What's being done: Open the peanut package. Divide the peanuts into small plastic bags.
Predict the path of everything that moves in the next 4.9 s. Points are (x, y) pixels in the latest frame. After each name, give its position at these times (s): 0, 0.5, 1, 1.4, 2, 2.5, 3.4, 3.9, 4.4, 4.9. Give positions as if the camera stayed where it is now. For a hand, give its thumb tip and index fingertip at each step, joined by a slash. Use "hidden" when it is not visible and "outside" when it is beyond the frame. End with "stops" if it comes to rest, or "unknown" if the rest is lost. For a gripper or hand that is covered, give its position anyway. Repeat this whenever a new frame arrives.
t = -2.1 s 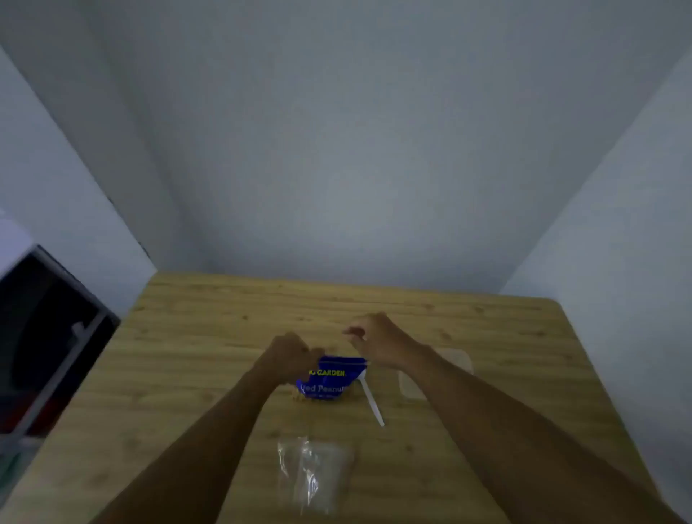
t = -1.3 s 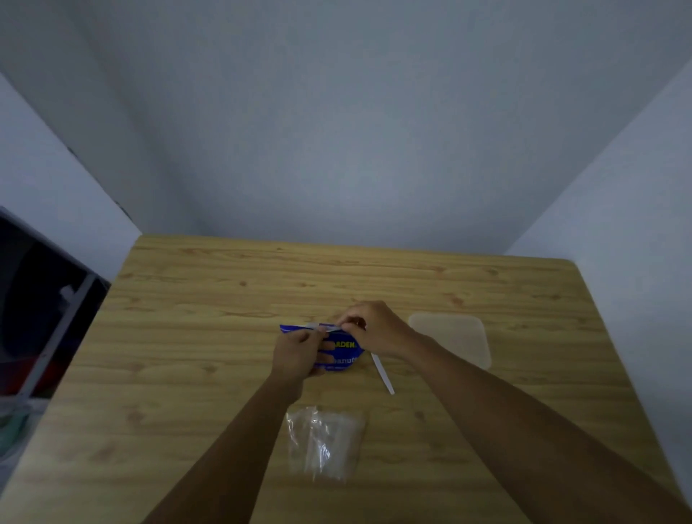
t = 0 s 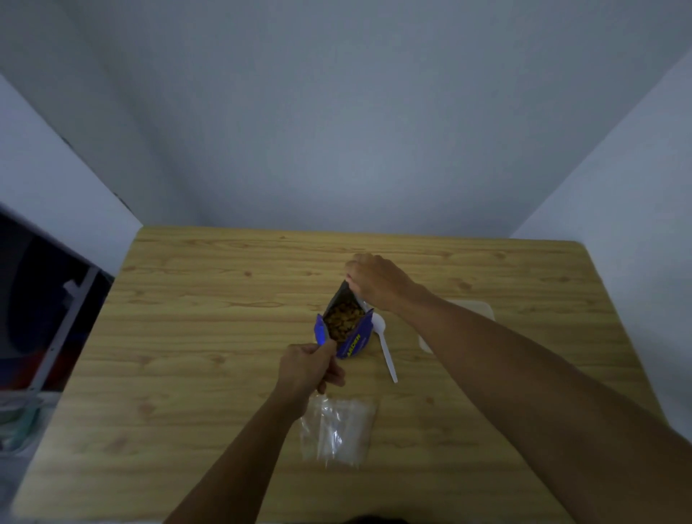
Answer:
white plastic spoon: (385, 346) (385, 346) (389, 339) (391, 281) (366, 307) (373, 312) stops
small clear plastic bag: hidden hidden hidden hidden hidden hidden (369, 421) (391, 369) (393, 366) (400, 368)
left hand: (332, 349)/(339, 371) (324, 317)/(310, 317) (317, 312)/(321, 310) (317, 312)/(323, 314) (315, 312)/(320, 314) (298, 332)/(300, 332) (333, 421)/(347, 412) (393, 366)/(400, 377) (396, 368)/(404, 375) (404, 378)/(405, 385)
right hand: (353, 278)/(356, 281) (396, 319)/(392, 324) (396, 368)/(399, 359) (407, 301)/(407, 306) (368, 302)/(385, 314) (411, 322)/(410, 347) (388, 406)/(390, 404) (397, 377)/(404, 375) (400, 375)/(403, 371) (406, 372)/(410, 367)

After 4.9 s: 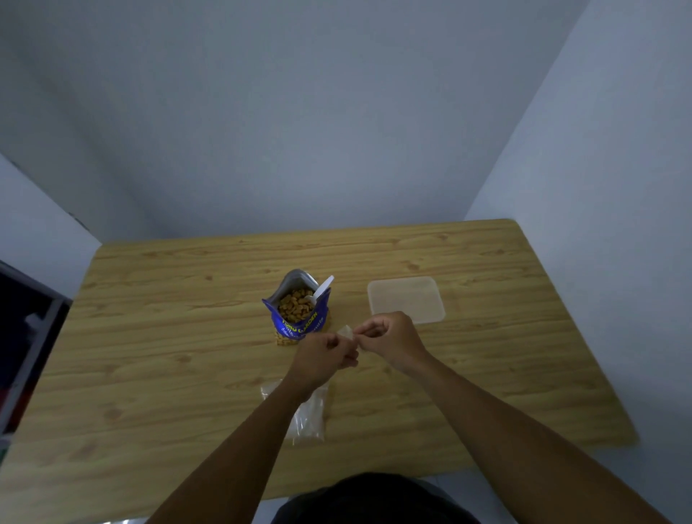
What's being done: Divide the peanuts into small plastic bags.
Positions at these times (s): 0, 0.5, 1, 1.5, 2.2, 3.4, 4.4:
white plastic spoon: (321, 290) (321, 290) (321, 290) (321, 290) (321, 290) (321, 290) (308, 296)
small clear plastic bag: (347, 336) (352, 332) (356, 340) (353, 338) (337, 340) (288, 336) (260, 310)
left hand: (351, 344)/(354, 351) (347, 337)/(350, 351) (348, 342)/(351, 354) (349, 342)/(344, 359) (351, 344)/(340, 313) (306, 335)/(298, 317) (277, 313)/(263, 283)
right hand: (353, 339)/(356, 334) (360, 327)/(361, 326) (359, 356)/(354, 332) (354, 332)/(356, 335) (345, 326)/(341, 338) (328, 307)/(334, 311) (315, 278)/(315, 280)

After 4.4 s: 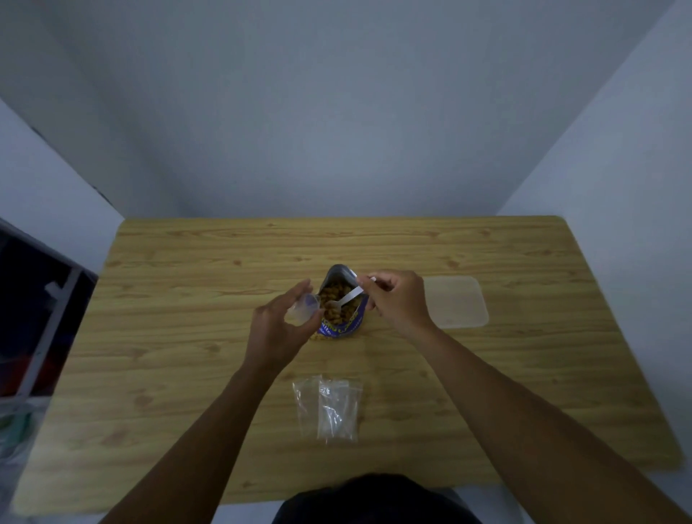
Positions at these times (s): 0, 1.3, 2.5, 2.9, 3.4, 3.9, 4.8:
white plastic spoon: (351, 295) (385, 260) (365, 263) (350, 283) (349, 292) (354, 295) (381, 261)
small clear plastic bag: (304, 310) (329, 290) (295, 290) (299, 302) (303, 302) (299, 303) (325, 288)
left hand: (321, 314)/(307, 280) (346, 299)/(331, 256) (318, 294)/(301, 261) (316, 308)/(300, 272) (318, 309)/(305, 272) (317, 310)/(304, 273) (339, 295)/(328, 254)
right hand: (362, 278)/(361, 279) (416, 240)/(415, 246) (376, 246)/(375, 246) (356, 265)/(356, 273) (353, 279)/(356, 287) (370, 275)/(368, 287) (411, 241)/(407, 247)

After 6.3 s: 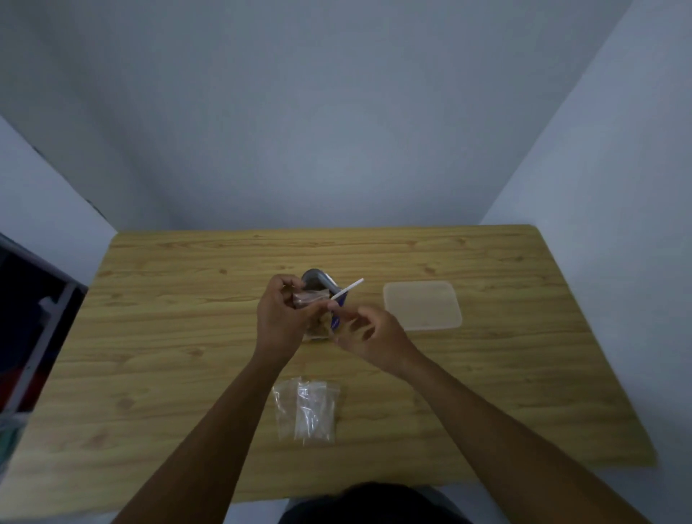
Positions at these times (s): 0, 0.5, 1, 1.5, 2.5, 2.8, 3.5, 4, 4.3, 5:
small clear plastic bag: (313, 310) (363, 320) (388, 364) (391, 402) stops
small clear plastic bag: hidden hidden hidden hidden (327, 407) (351, 380) (363, 335) (369, 334) (373, 346) (355, 333)
left hand: (335, 309)/(304, 288) (347, 310)/(353, 316) (374, 347)/(374, 351) (373, 393)/(372, 382) (302, 413)/(308, 396) (304, 396)/(311, 392) (361, 329)/(367, 343) (368, 337)/(376, 349) (366, 350)/(363, 368) (365, 342)/(356, 311)
right hand: (332, 338)/(336, 318) (365, 341)/(370, 338) (395, 345)/(391, 349) (401, 381)/(406, 382) (342, 389)/(346, 389) (368, 365)/(369, 363) (374, 340)/(373, 336) (375, 340)/(379, 336) (380, 341)/(379, 340) (363, 324)/(369, 327)

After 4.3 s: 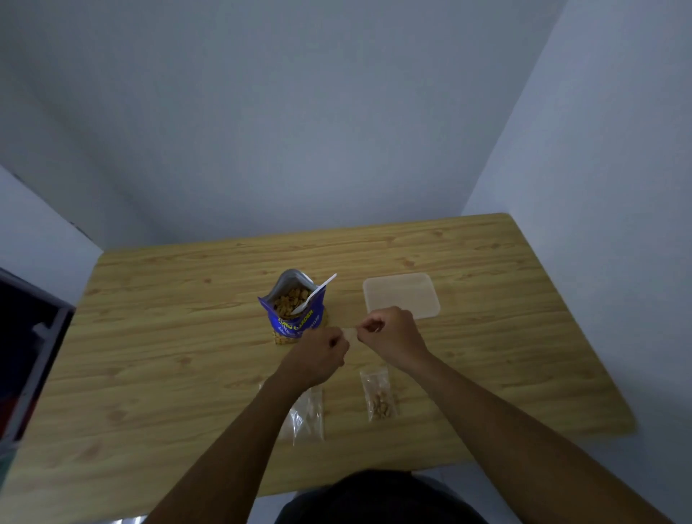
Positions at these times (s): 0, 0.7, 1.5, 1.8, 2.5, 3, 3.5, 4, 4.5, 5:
white plastic spoon: (315, 293) (315, 293) (299, 285) (292, 284) (304, 292) (303, 299) (303, 297) (315, 290) (307, 264) (309, 243)
small clear plastic bag: (349, 336) (330, 325) (261, 309) (262, 309) (262, 308) (262, 311) (258, 312) (254, 309) (277, 291) (251, 287)
left hand: (343, 341)/(340, 358) (340, 332)/(330, 304) (277, 312)/(265, 289) (277, 314)/(266, 289) (277, 315)/(264, 291) (277, 314)/(266, 294) (276, 315)/(265, 295) (270, 312)/(259, 291) (290, 299)/(281, 278) (268, 288)/(256, 273)
right hand: (356, 331)/(355, 330) (337, 315)/(343, 318) (308, 272)/(305, 274) (299, 281)/(297, 281) (313, 275)/(315, 284) (311, 285)/(310, 289) (316, 280)/(316, 290) (343, 274)/(339, 284) (330, 246)/(328, 258) (334, 226)/(333, 237)

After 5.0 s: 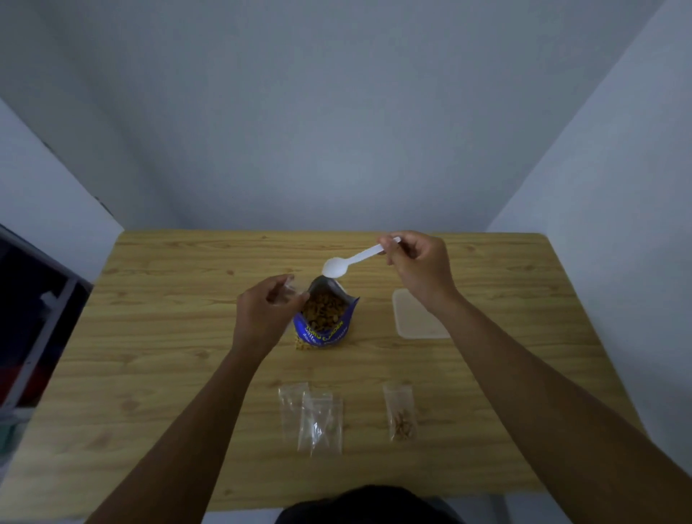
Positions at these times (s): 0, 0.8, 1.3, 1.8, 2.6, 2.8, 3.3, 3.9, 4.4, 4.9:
white plastic spoon: (360, 256) (331, 310) (341, 304) (356, 294) (347, 266) (365, 260) (355, 306) stops
small clear plastic bag: (288, 292) (286, 308) (285, 309) (292, 307) (313, 297) (301, 294) (349, 336) (396, 375) (395, 411) hidden
left hand: (306, 295)/(293, 277) (301, 311)/(288, 292) (302, 311)/(288, 293) (306, 312)/(294, 291) (328, 300)/(319, 283) (314, 294)/(305, 280) (327, 304)/(358, 322) (389, 351)/(401, 368) (376, 401)/(379, 403) (321, 401)/(329, 392)
right hand: (385, 238)/(381, 249) (341, 300)/(341, 300) (358, 288)/(357, 300) (385, 286)/(382, 289) (368, 247)/(361, 247) (388, 242)/(383, 251) (397, 309)/(398, 286) (400, 362)/(405, 364) (397, 389)/(398, 385) (367, 397)/(361, 389)

